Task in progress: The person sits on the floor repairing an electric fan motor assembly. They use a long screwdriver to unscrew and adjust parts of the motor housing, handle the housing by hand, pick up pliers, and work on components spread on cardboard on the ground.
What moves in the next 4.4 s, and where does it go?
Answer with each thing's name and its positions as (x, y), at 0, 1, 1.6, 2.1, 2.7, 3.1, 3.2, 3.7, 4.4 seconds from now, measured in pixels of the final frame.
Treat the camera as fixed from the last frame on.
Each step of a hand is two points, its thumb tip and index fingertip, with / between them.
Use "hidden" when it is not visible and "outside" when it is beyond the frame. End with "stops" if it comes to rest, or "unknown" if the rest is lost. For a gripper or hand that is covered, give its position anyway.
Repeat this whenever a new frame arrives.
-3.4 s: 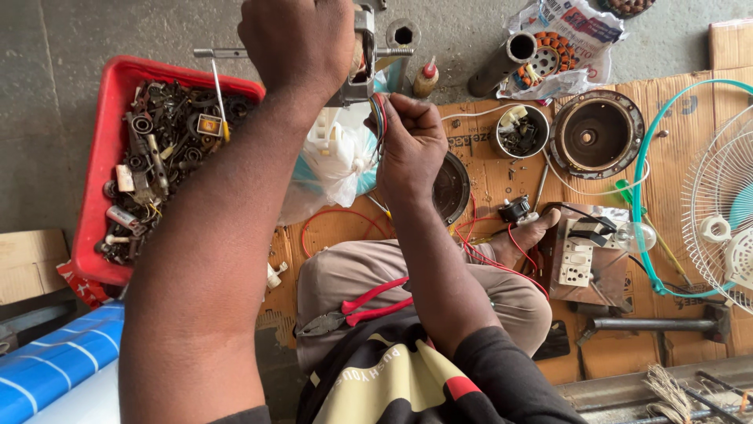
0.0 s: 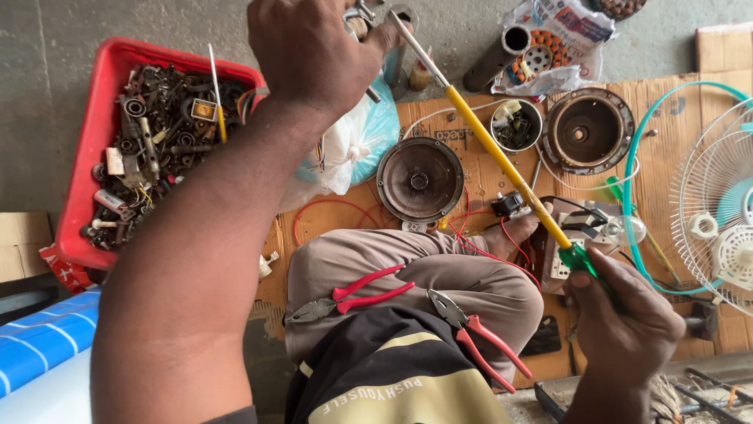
long yellow screwdriver with green handle: (506, 165) (518, 155) (509, 161) (504, 154) (500, 151) (518, 150) (520, 144) (518, 143) (508, 148)
left hand: (392, 30)/outside (413, 12)/outside (400, 24)/(379, 3) (388, 23)/(373, 14) (390, 18)/outside (389, 22)/(378, 3) (391, 22)/(379, 3) (400, 20)/(379, 4) (393, 13)/(373, 0)
right hand: (581, 275)/(593, 259) (592, 275)/(629, 260) (587, 250)/(581, 259) (577, 263)/(602, 233) (580, 247)/(578, 235) (588, 260)/(621, 228) (590, 245)/(619, 221) (603, 245)/(619, 233) (581, 258)/(607, 238)

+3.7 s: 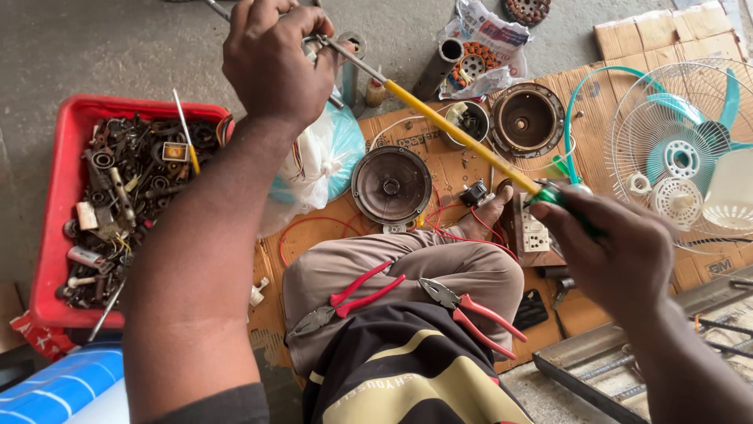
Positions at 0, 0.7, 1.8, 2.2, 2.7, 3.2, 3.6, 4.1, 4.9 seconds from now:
long yellow screwdriver with green handle: (464, 138) (455, 141) (443, 149) (452, 144) (452, 148) (452, 143) (456, 139) stops
left hand: (343, 48)/(323, 37) (336, 44)/(317, 35) (332, 51)/(311, 43) (339, 47)/(316, 35) (343, 43)/(320, 32) (336, 41)/(318, 19) (344, 40)/(328, 30) (342, 38)/(326, 29) (338, 41)/(322, 25)
right hand: (551, 210)/(562, 199) (533, 221)/(550, 201) (524, 217)/(524, 222) (533, 204)/(536, 191) (531, 209)/(532, 216) (532, 202)/(531, 211) (527, 193)/(518, 194) (526, 196)/(533, 188) (526, 214)/(549, 189)

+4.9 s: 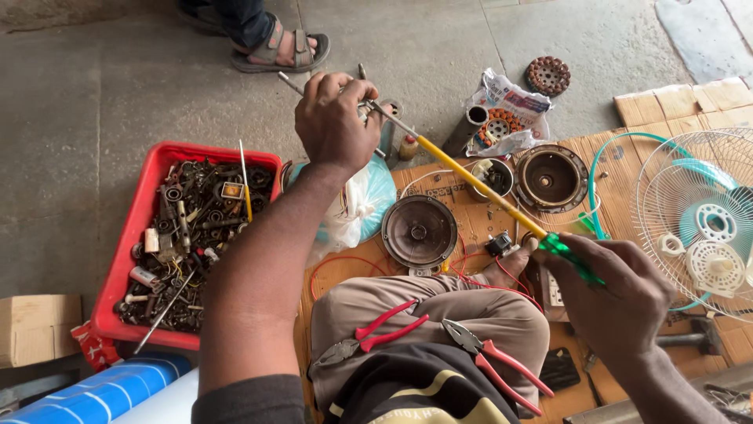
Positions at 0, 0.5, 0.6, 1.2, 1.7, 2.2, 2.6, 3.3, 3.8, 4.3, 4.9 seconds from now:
long yellow screwdriver with green handle: (484, 188) (487, 189) (487, 192) (483, 196) (483, 194) (466, 198) (457, 199) (484, 188) stops
left hand: (382, 109)/(371, 97) (388, 107)/(374, 98) (389, 108)/(376, 99) (392, 107)/(373, 92) (393, 107)/(375, 97) (376, 117)/(364, 106) (372, 118)/(360, 108) (384, 111)/(371, 100) (387, 111)/(374, 100) (385, 109)/(369, 82) (390, 110)/(356, 71)
right hand: (548, 264)/(570, 241) (552, 261)/(573, 236) (549, 260)/(569, 237) (551, 274)/(562, 251) (557, 258)/(557, 252) (535, 269)/(543, 253) (531, 253)/(527, 281) (553, 251)/(566, 233) (545, 264)/(561, 241) (551, 263)/(572, 237) (560, 265)/(576, 253)

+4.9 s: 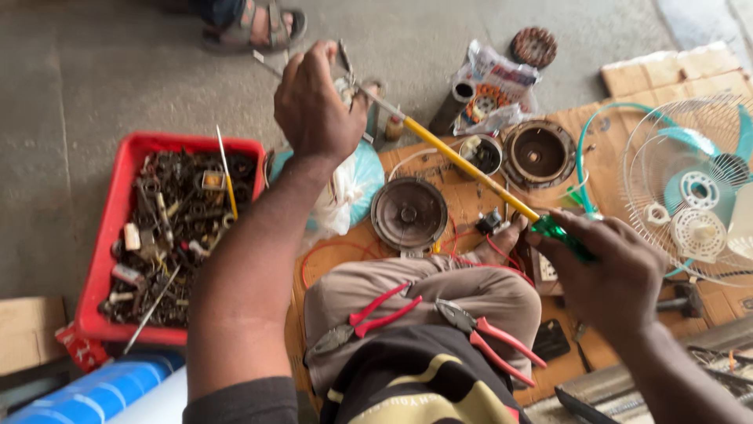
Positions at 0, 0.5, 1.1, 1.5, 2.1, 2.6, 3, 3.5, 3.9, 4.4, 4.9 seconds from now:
long yellow screwdriver with green handle: (473, 171) (463, 175) (468, 170) (460, 168) (473, 163) (463, 173) (465, 173) (478, 173) (474, 166) (465, 169) (452, 174)
left hand: (371, 87)/(333, 45) (371, 87)/(330, 48) (361, 92)/(350, 79) (364, 89)/(349, 62) (369, 86)/(352, 71) (371, 85)/(353, 71) (371, 84)/(353, 73) (373, 87)/(355, 74) (371, 86)/(352, 75) (368, 88)/(351, 73) (359, 96)/(344, 82)
right hand: (549, 240)/(565, 227) (542, 240)/(544, 241) (538, 230)/(559, 209) (527, 243)/(539, 217) (548, 235)/(570, 214) (542, 235)/(532, 227) (533, 246)/(530, 229) (548, 245)/(571, 227) (551, 240)/(570, 219) (540, 241)/(554, 217) (524, 254)/(531, 229)

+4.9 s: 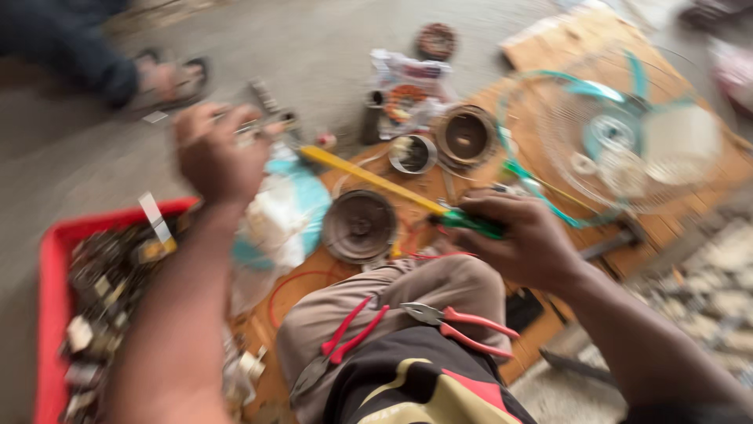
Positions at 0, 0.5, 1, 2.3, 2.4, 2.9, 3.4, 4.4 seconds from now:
metal fan motor assembly with shaft: (245, 133) (216, 150) (214, 150) (214, 147) (214, 149) (219, 149) (237, 140) (248, 133)
long yellow screwdriver with green handle: (374, 181) (357, 194) (353, 198) (359, 189) (359, 191) (364, 186) (370, 191) (380, 196)
left hand: (270, 129)/(250, 120) (241, 156)/(226, 143) (239, 155)/(223, 144) (236, 157)/(221, 145) (238, 158)/(223, 146) (249, 148)/(232, 136) (264, 143)/(248, 131) (286, 133)/(234, 103)
right hand: (460, 238)/(461, 213) (448, 222)/(433, 231) (442, 229)/(430, 243) (433, 253)/(439, 223) (431, 249)/(436, 223) (437, 235)/(445, 213) (449, 247)/(446, 220) (467, 262)/(459, 227)

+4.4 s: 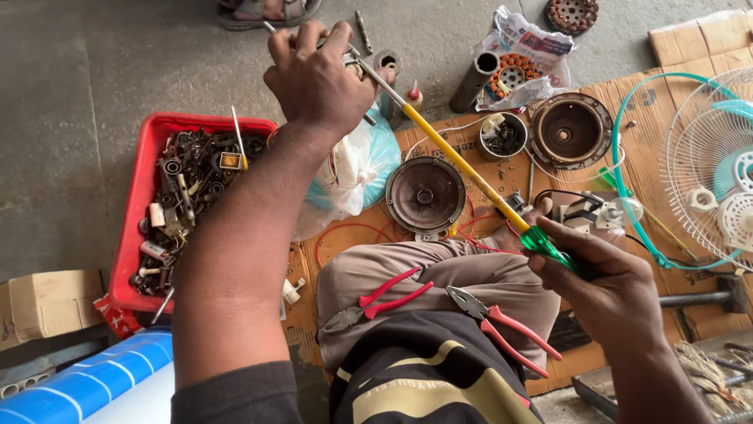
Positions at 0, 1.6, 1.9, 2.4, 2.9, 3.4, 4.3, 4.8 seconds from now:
metal fan motor assembly with shaft: (349, 66) (347, 60) (339, 67) (334, 69) (329, 72) (345, 69) (351, 78) (330, 61)
long yellow screwdriver with green handle: (466, 168) (455, 166) (459, 159) (451, 164) (440, 169) (454, 173) (464, 179) (441, 161)
left hand: (387, 75)/(344, 31) (365, 51)/(347, 47) (353, 66)/(349, 45) (371, 70)/(346, 45) (361, 75)/(343, 56) (364, 71)/(353, 56) (360, 71)/(337, 65) (356, 65)/(335, 42)
right hand: (542, 266)/(544, 226) (537, 232)/(515, 232) (523, 254)/(527, 221) (519, 250)/(520, 211) (523, 231)/(497, 218) (534, 242)/(519, 220) (532, 251)/(530, 229) (516, 227)/(502, 215)

